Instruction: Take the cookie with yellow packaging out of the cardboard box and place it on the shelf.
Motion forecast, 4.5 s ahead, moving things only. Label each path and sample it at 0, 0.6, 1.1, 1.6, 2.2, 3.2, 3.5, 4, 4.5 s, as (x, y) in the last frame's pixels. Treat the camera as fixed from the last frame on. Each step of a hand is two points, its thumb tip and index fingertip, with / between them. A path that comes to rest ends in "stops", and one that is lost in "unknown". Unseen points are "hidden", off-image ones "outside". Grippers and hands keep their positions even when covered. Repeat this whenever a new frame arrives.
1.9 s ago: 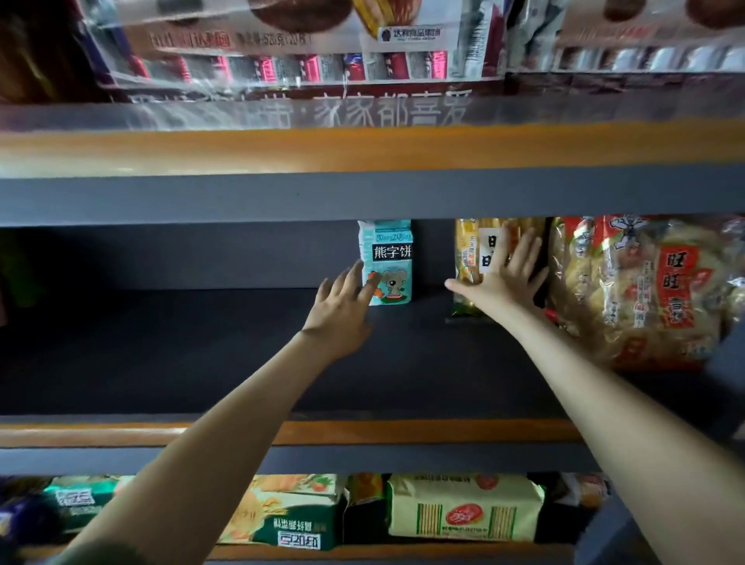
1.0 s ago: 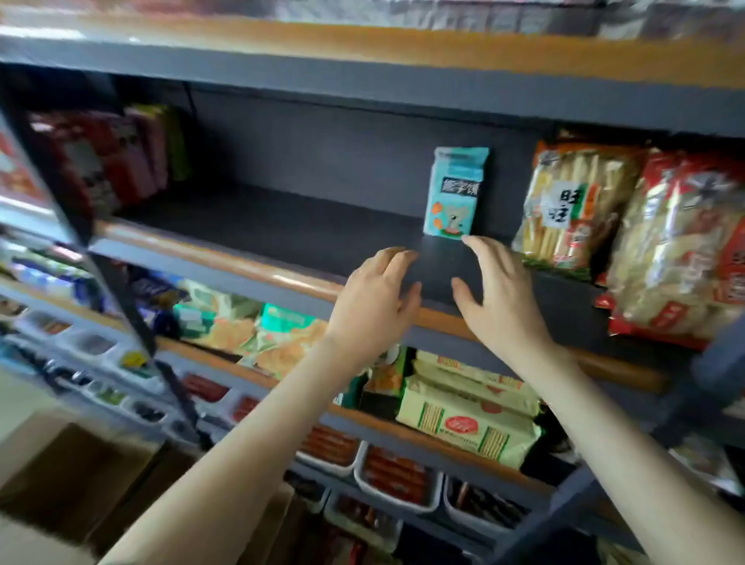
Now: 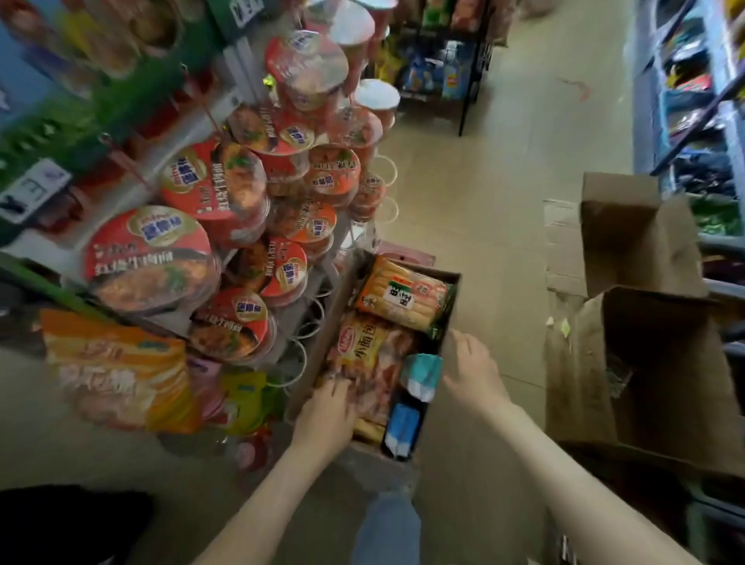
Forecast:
yellow rice cracker pack: (404, 296) (401, 290) (530, 264) hidden hidden hidden hidden hidden hidden
left hand: (351, 398)/(349, 378) (369, 358)/(362, 336) (483, 317)/(482, 290) unknown
right hand: (445, 371)/(452, 331) (393, 312)/(402, 267) (513, 287)/(569, 244) unknown

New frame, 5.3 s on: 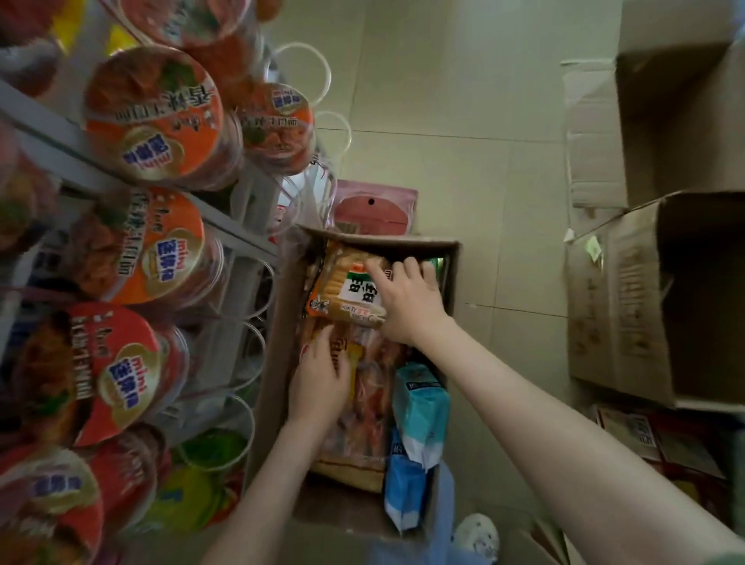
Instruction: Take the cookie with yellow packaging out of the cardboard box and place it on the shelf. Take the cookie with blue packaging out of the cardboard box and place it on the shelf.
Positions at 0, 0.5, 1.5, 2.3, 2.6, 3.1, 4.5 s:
yellow rice cracker pack: (363, 288) (696, 350) hidden hidden hidden hidden hidden
left hand: (342, 349)/(331, 322) (702, 392)/(588, 268) unknown
right hand: (377, 317)/(371, 252) (653, 404)/outside unknown

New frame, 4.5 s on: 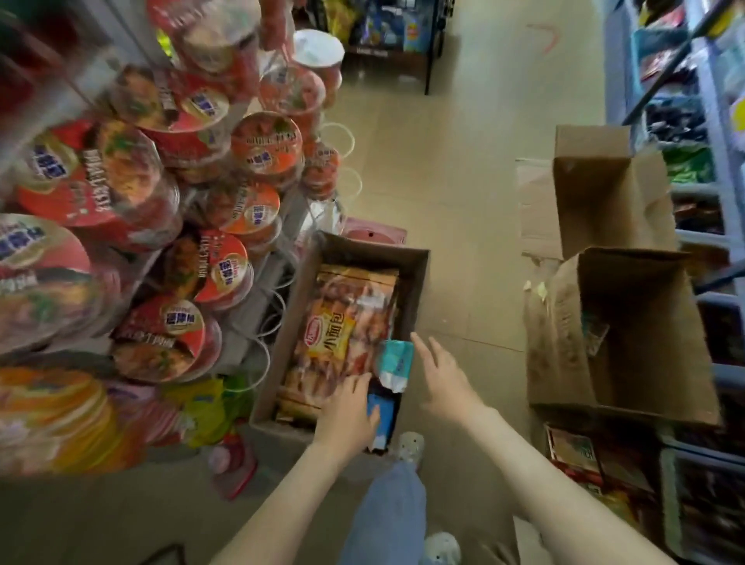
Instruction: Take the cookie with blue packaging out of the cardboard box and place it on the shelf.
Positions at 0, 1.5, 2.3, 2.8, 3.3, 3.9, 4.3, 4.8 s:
teal koala cookie pack: (395, 363) (481, 394) (703, 501) hidden hidden hidden hidden hidden
blue koala cookie pack: (380, 419) (383, 405) (531, 401) outside hidden hidden hidden hidden
left hand: (378, 397)/(367, 365) (399, 427)/(367, 402) (488, 372)/(503, 366) outside unknown
right hand: (423, 399)/(416, 330) (465, 388)/(475, 379) (675, 479)/(659, 429) unknown

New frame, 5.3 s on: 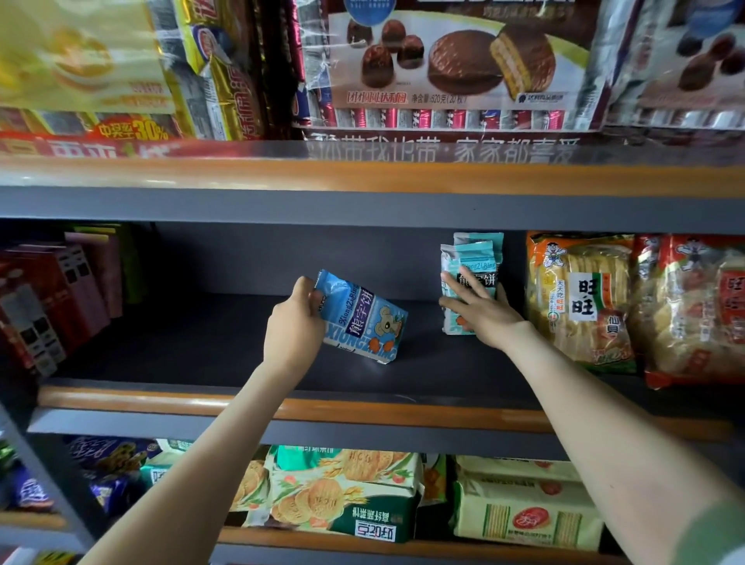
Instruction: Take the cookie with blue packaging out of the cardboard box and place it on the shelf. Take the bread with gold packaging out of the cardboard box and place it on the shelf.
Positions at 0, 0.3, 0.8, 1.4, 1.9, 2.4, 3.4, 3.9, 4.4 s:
teal koala cookie pack: (468, 288) (471, 289) (480, 250) stops
blue koala cookie pack: (360, 316) (399, 315) (473, 304) (489, 303) (500, 301) stops
left hand: (312, 290)/(312, 298) (356, 269)/(355, 278) (467, 306)/(439, 265) (477, 323)/(474, 284) (405, 385)/(397, 348) unknown
right hand: (477, 317)/(440, 297) (445, 318)/(447, 260) (453, 325)/(501, 264) (472, 337)/(513, 262) (417, 390)/(412, 340) unknown

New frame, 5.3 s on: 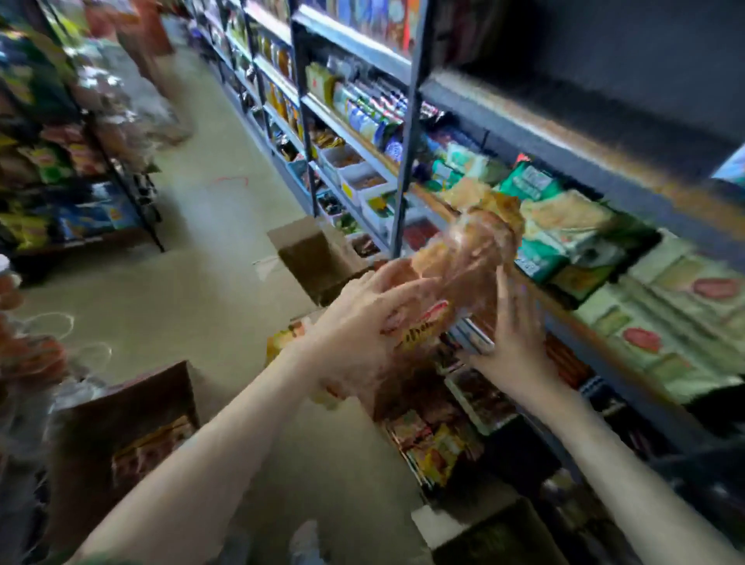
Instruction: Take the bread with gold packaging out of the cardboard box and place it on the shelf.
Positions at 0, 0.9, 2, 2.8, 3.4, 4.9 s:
gold bag of bread rolls: (407, 303) outside hidden hidden hidden hidden
left hand: (405, 331)/(430, 277) outside unknown
right hand: (445, 355)/(495, 265) outside unknown

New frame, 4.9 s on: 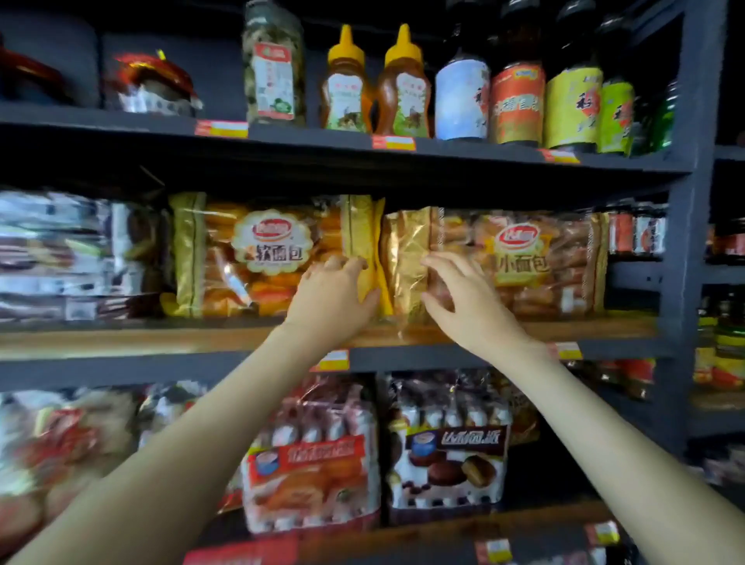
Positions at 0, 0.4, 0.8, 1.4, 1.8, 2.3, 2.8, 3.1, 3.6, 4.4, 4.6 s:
left hand: (381, 283)/(364, 256) outside unknown
right hand: (421, 289)/(417, 252) outside unknown

